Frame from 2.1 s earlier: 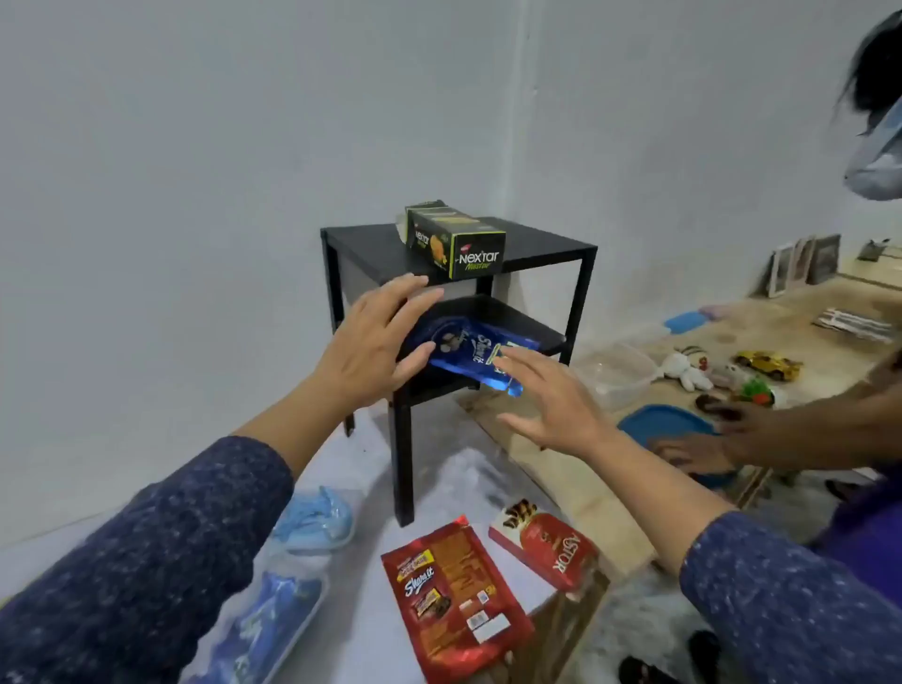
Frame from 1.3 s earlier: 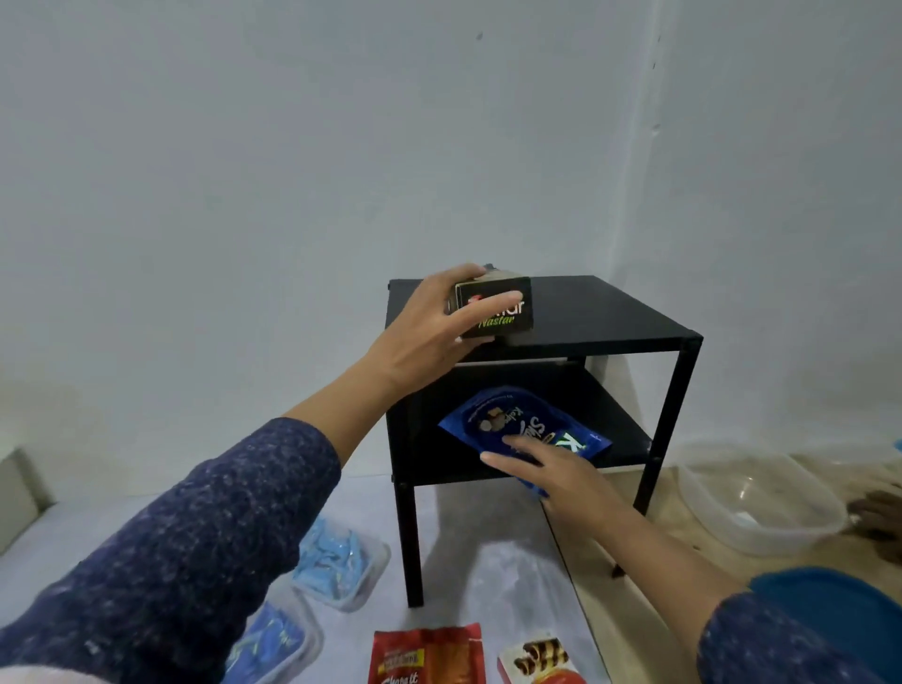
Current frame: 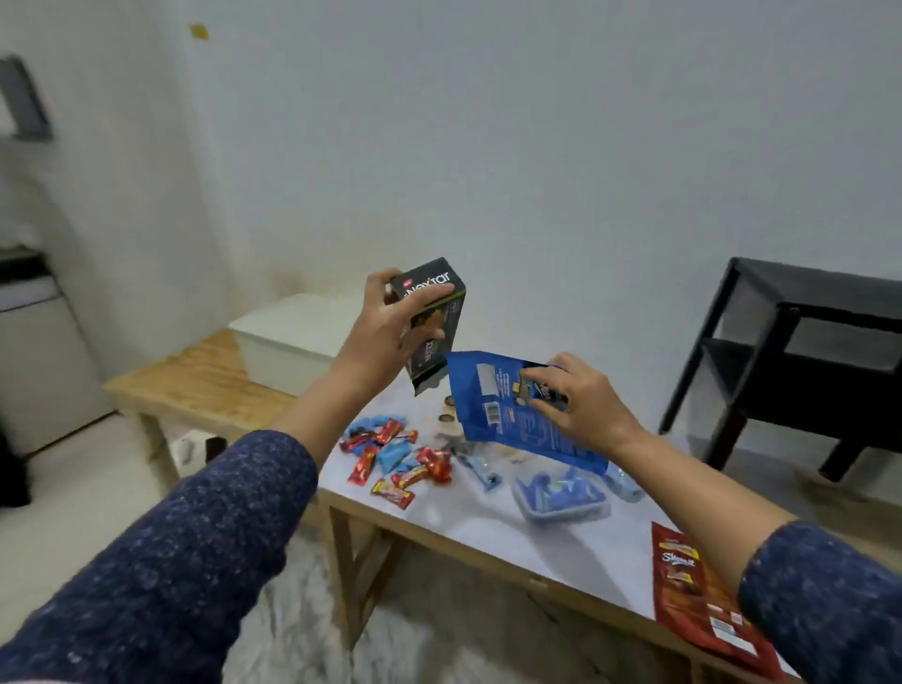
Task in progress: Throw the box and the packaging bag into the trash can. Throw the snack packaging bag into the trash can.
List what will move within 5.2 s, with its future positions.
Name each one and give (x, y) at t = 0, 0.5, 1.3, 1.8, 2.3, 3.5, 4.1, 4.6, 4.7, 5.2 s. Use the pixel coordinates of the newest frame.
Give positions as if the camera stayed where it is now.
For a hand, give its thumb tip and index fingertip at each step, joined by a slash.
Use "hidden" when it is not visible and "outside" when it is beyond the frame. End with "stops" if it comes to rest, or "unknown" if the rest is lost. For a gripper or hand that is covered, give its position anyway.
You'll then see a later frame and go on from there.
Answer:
black Nextar box: (430, 322) (82, 362) outside hidden outside hidden hidden hidden hidden hidden
blue snack pouch: (521, 409) (215, 388) outside outside outside hidden hidden hidden hidden hidden
left hand: (433, 325)/(444, 288) (87, 366)/(86, 323) unknown
right hand: (536, 407)/(528, 378) (232, 381)/(217, 365) outside outside outside outside (138, 362)/(178, 328) (459, 396)/(494, 374) (505, 418)/(543, 399) (682, 607)/(744, 590)

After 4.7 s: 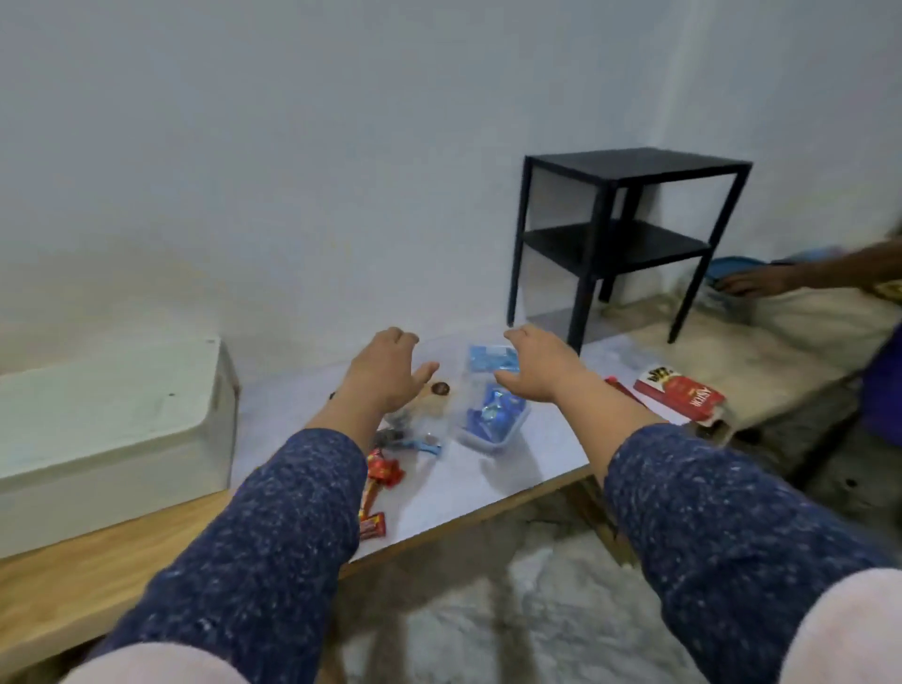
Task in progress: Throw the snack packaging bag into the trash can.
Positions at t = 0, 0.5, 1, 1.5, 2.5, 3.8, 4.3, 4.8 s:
red Share It snack pouch: (617, 386) (617, 386) (630, 401) (626, 400) (550, 385) hidden hidden hidden
red Astor box: (679, 394) (679, 394) (685, 385) (676, 390) (610, 346) hidden hidden hidden
left hand: (434, 358)/(412, 331) (615, 413)/(607, 383) (652, 452)/(643, 414) (638, 442)/(639, 417) (536, 395)/(524, 357) unknown
right hand: (496, 372)/(508, 336) (661, 429)/(679, 394) (681, 423)/(672, 381) (685, 433)/(661, 390) (622, 365)/(601, 347) unknown

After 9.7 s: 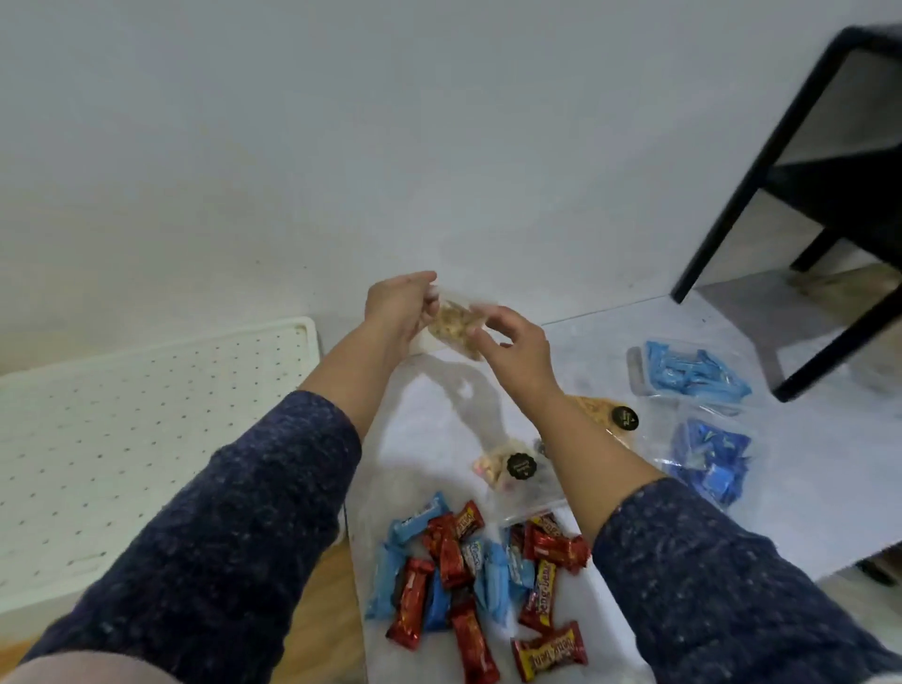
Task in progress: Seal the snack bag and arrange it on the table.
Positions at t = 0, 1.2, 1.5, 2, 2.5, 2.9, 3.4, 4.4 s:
clear zip bag of round golden snacks: (454, 324) (542, 227) (542, 228) (560, 250) (570, 260) (566, 271) (542, 288) (516, 274)
left hand: (426, 290)/(436, 279) (440, 125)/(462, 132) (427, 126)/(471, 131) (479, 137)/(502, 141) (514, 156)/(492, 137) (524, 156)/(490, 118) (517, 174)/(517, 152) (471, 173)/(483, 158)
right hand: (469, 327)/(469, 310) (582, 121)/(588, 121) (574, 118)/(575, 125) (564, 142)/(572, 143) (551, 165)/(566, 161) (542, 175)/(552, 170) (532, 182)/(552, 153) (513, 186)/(526, 182)

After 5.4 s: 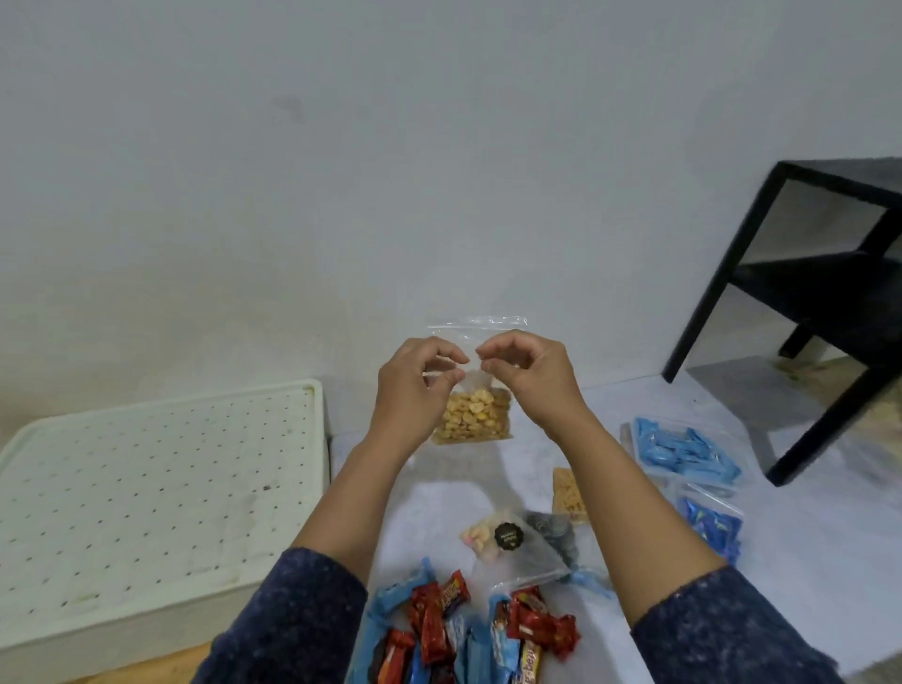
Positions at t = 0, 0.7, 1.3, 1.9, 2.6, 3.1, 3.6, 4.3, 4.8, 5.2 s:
clear zip bag of round golden snacks: (475, 388) (457, 400) (454, 417) stops
clear zip bag of pastel snacks: (512, 549) (512, 549) (512, 549) (509, 543) (519, 392) (514, 325) (504, 325) (483, 352) (481, 380) (480, 388)
left hand: (457, 369)/(466, 361) (435, 399)/(436, 377) (481, 491)/(461, 463) (491, 568)/(496, 565) (485, 341)/(494, 340) (470, 275)/(490, 279) (476, 271)/(482, 273) (485, 290)/(481, 294) (477, 309)/(479, 308) (465, 308)/(475, 311)
right hand: (485, 364)/(478, 354) (482, 386)/(466, 378) (519, 491)/(507, 457) (549, 553)/(537, 548) (560, 344)/(566, 344) (536, 272)/(542, 272) (515, 270)/(521, 267) (495, 295)/(502, 293) (502, 316)/(501, 311) (502, 326)/(493, 319)

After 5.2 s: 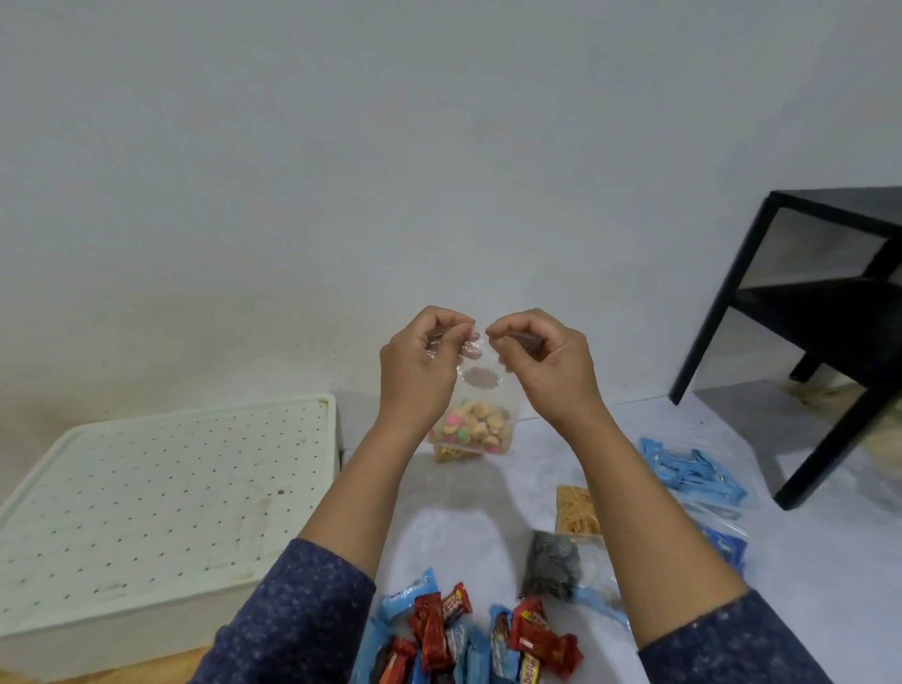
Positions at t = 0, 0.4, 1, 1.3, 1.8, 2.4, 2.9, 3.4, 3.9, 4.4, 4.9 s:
clear zip bag of pastel snacks: (476, 398) (508, 389) (535, 401) (532, 403) (534, 416) stops
clear zip bag of dark cookies: (571, 573) (571, 573) (571, 573) (571, 573) (571, 573) (571, 573) (579, 541) (520, 436) (490, 381) (489, 376) (494, 387)
left hand: (462, 324)/(472, 327) (477, 339)/(490, 339) (524, 407)/(526, 394) (521, 402)/(509, 385) (530, 412)/(504, 397) (638, 655)/(601, 571) (613, 546)/(595, 543) (502, 394)/(512, 393) (462, 327)/(472, 328) (471, 314)/(479, 314) (476, 329)/(482, 328)
right hand: (496, 341)/(488, 334) (513, 395)/(499, 355) (550, 391)/(534, 389) (552, 393)/(532, 386) (584, 411)/(582, 387) (675, 605)/(631, 557) (609, 529)/(600, 528) (554, 385)/(556, 372) (538, 320)/(537, 320) (535, 314)/(535, 316) (517, 325)/(522, 324)

